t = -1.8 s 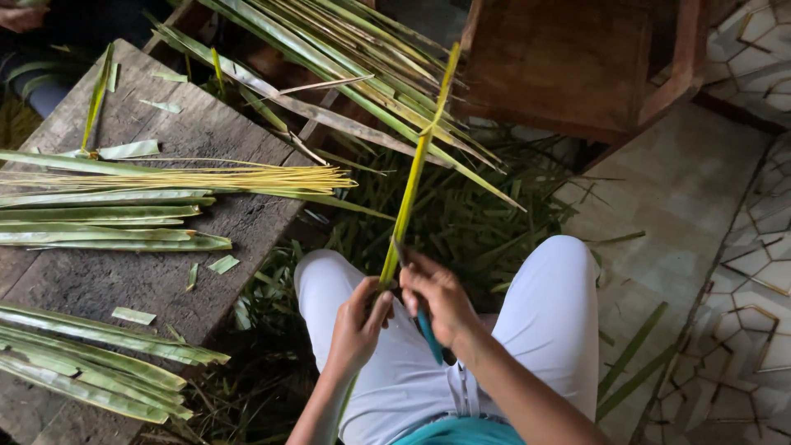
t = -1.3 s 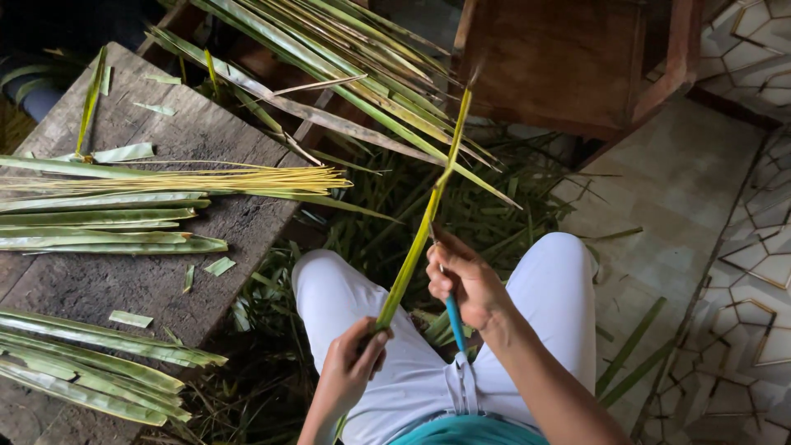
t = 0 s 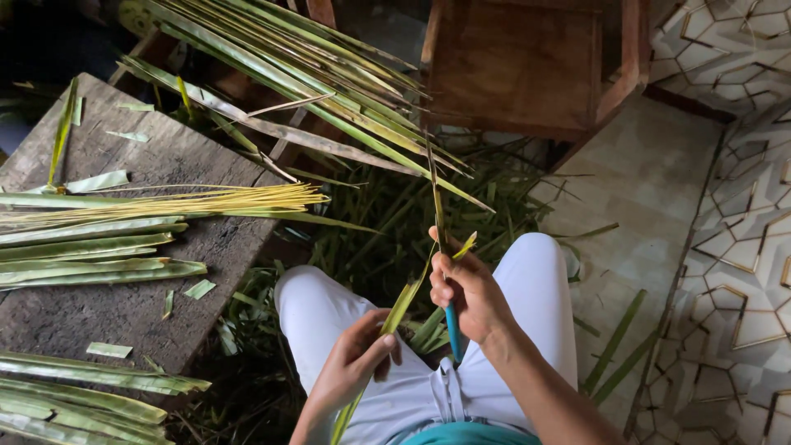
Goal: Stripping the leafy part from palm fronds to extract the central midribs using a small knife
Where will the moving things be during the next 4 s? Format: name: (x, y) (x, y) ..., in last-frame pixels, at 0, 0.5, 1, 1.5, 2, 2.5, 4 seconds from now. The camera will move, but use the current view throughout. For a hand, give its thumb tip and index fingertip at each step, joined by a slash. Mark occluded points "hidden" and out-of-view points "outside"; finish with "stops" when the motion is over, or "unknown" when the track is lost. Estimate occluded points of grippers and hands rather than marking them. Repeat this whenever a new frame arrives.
small knife with blue handle: (449, 300) (463, 272) (427, 293) (429, 350) (410, 319) (440, 345) (436, 337)
palm leaflet with yellow midrib: (398, 311) (385, 325) (349, 282) (399, 278) (411, 291) (413, 277) (402, 290)
left hand: (393, 335)/(403, 318) (367, 363)/(381, 368) (330, 311)/(363, 302) (386, 309)/(388, 311) (386, 313)/(394, 316) (410, 321)/(405, 305) (389, 316)/(387, 285)
right hand: (444, 261)/(433, 233) (467, 233)/(457, 206) (409, 296)/(425, 249) (403, 325)/(385, 282) (402, 332)/(384, 294) (413, 314)/(395, 287) (413, 307)/(399, 278)

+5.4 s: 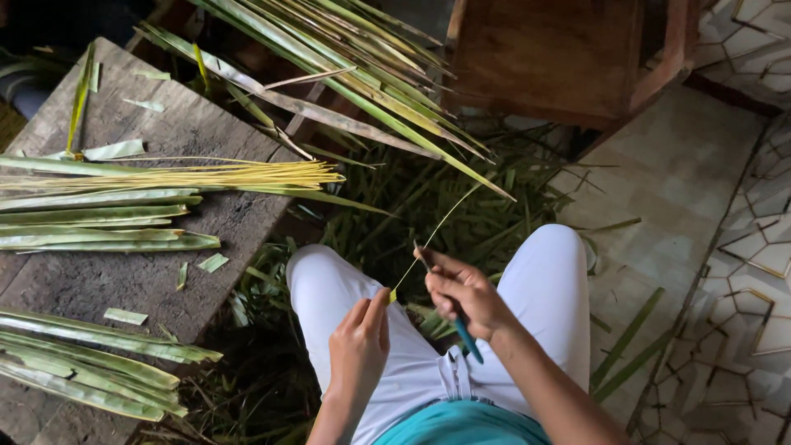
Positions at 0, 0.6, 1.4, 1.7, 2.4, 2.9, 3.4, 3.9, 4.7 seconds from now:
small knife with blue handle: (455, 315) (518, 271) (477, 312) (544, 262) (477, 317) (458, 334) (487, 321) (448, 316) (468, 330)
palm leaflet with yellow midrib: (400, 284) (381, 295) (411, 297) (367, 307) (415, 285) (420, 280) (424, 276) (453, 284) (449, 260)
left hand: (381, 309)/(388, 290) (362, 326)/(371, 319) (397, 319)/(400, 339) (365, 325)/(379, 335) (406, 302)/(407, 282) (412, 294)/(412, 269) (405, 302)/(411, 308) (428, 293)/(427, 313) (424, 287)/(429, 306)
right hand: (432, 280)/(419, 252) (513, 225)/(503, 197) (456, 279)/(442, 250) (538, 221)/(531, 190) (455, 279)/(442, 251) (439, 302)/(426, 266) (477, 286)/(458, 242) (434, 315)/(426, 306) (448, 293)/(436, 276)

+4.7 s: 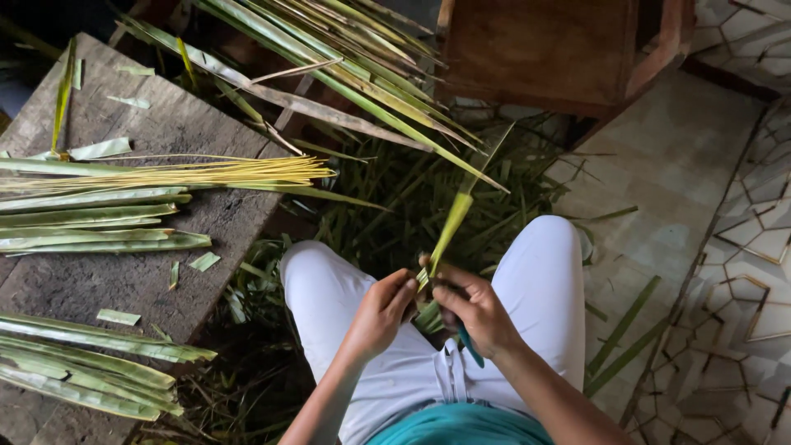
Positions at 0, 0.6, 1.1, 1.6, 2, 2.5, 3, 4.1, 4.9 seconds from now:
small knife with blue handle: (457, 324) (467, 274) (459, 316) (473, 316) (492, 291) (458, 329) (517, 277) (518, 270) (488, 293)
palm leaflet with yellow midrib: (438, 253) (395, 258) (414, 262) (410, 263) (426, 268) (435, 260) (407, 267) (427, 271) (428, 259)
left hand: (413, 282)/(418, 301) (377, 286)/(387, 282) (400, 298)/(407, 275) (395, 298)/(401, 274) (406, 304)/(416, 283) (419, 296)/(424, 266) (397, 308)/(392, 284) (409, 313)/(412, 293) (402, 300)/(416, 290)
right hand: (437, 287)/(424, 270) (450, 270)/(440, 233) (431, 284)/(416, 252) (447, 284)/(433, 245) (478, 246)/(468, 218) (437, 299)/(425, 264) (512, 233)/(501, 203) (509, 226)/(496, 198) (471, 252)/(456, 223)

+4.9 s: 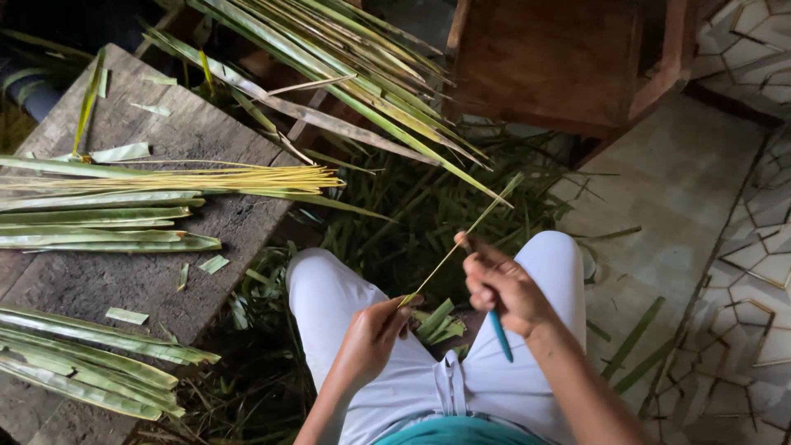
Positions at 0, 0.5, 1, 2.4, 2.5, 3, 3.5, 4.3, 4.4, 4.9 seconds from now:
small knife with blue handle: (491, 309) (513, 305) (486, 310) (465, 325) (480, 300) (462, 318) (475, 300) (471, 327) (472, 325) (498, 300)
palm leaflet with yellow midrib: (433, 273) (402, 269) (447, 268) (440, 259) (439, 261) (432, 250) (433, 251) (441, 252) (441, 250) (428, 252)
left hand: (406, 312)/(420, 304) (386, 306)/(391, 285) (404, 314)/(416, 319) (417, 302)/(421, 285) (409, 307)/(412, 289) (410, 296)/(409, 272) (402, 306)/(408, 285) (412, 297)/(413, 267) (412, 297)/(412, 269) (399, 311)/(402, 289)
right hand: (476, 268)/(461, 239) (509, 257)/(490, 229) (476, 272)/(460, 241) (440, 292)/(430, 272) (467, 259)/(453, 239) (440, 293)/(429, 260) (453, 264)/(438, 240) (447, 292)/(432, 263) (448, 288)/(433, 260) (482, 255)/(471, 225)

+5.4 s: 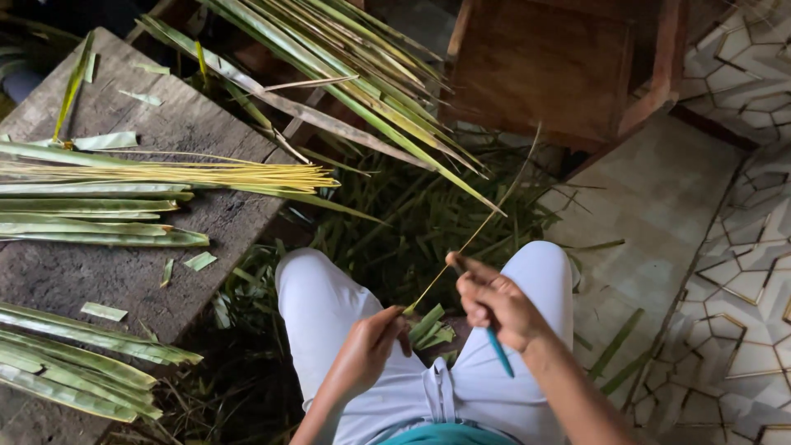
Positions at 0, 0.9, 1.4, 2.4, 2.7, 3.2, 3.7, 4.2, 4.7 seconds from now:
small knife with blue handle: (487, 325) (484, 321) (456, 357) (488, 324) (474, 353) (455, 346) (458, 346) (455, 329) (449, 332)
palm leaflet with yellow midrib: (442, 271) (444, 263) (440, 270) (469, 255) (460, 243) (481, 257) (466, 247) (435, 236) (427, 235)
left hand: (398, 322)/(406, 338) (396, 336)/(405, 312) (401, 331)/(407, 305) (410, 332)/(409, 314) (407, 323)/(408, 322) (415, 306)/(414, 327) (417, 320)/(422, 313) (395, 326)/(404, 312) (388, 325)/(401, 313)
right hand: (468, 284)/(453, 258) (467, 281)/(453, 250) (431, 325)/(415, 288) (476, 285)/(462, 253) (451, 319)/(437, 288) (436, 329)/(419, 301) (437, 323)/(422, 297) (428, 300)/(413, 271) (425, 317)/(404, 277)

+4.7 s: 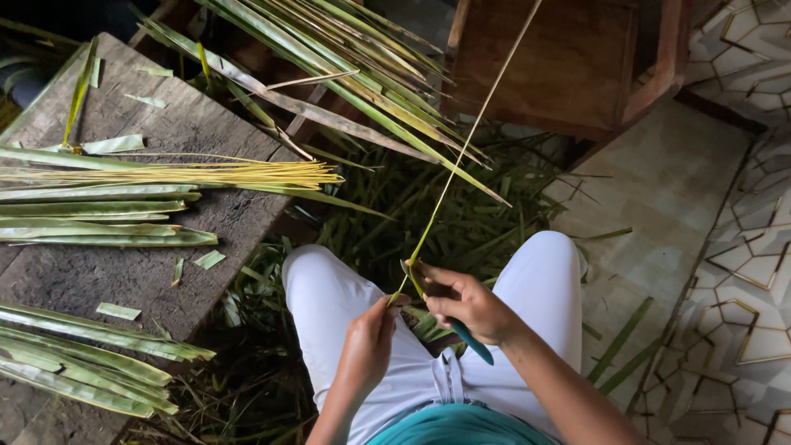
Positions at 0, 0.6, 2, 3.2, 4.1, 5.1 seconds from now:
small knife with blue handle: (452, 321) (449, 317) (463, 330) (501, 303) (459, 349) (507, 288)
palm leaflet with yellow midrib: (429, 226) (418, 216) (453, 224) (440, 236) (465, 229) (478, 247)
left hand: (392, 316)/(405, 303) (387, 318)/(400, 303) (392, 315)/(393, 277) (397, 328)/(411, 333) (408, 322)/(415, 293) (408, 339)/(410, 344)
right hand: (429, 307)/(407, 268) (430, 309)/(399, 261) (442, 295)/(423, 261) (480, 268)/(463, 230) (434, 324)/(417, 287) (503, 250)/(491, 220)

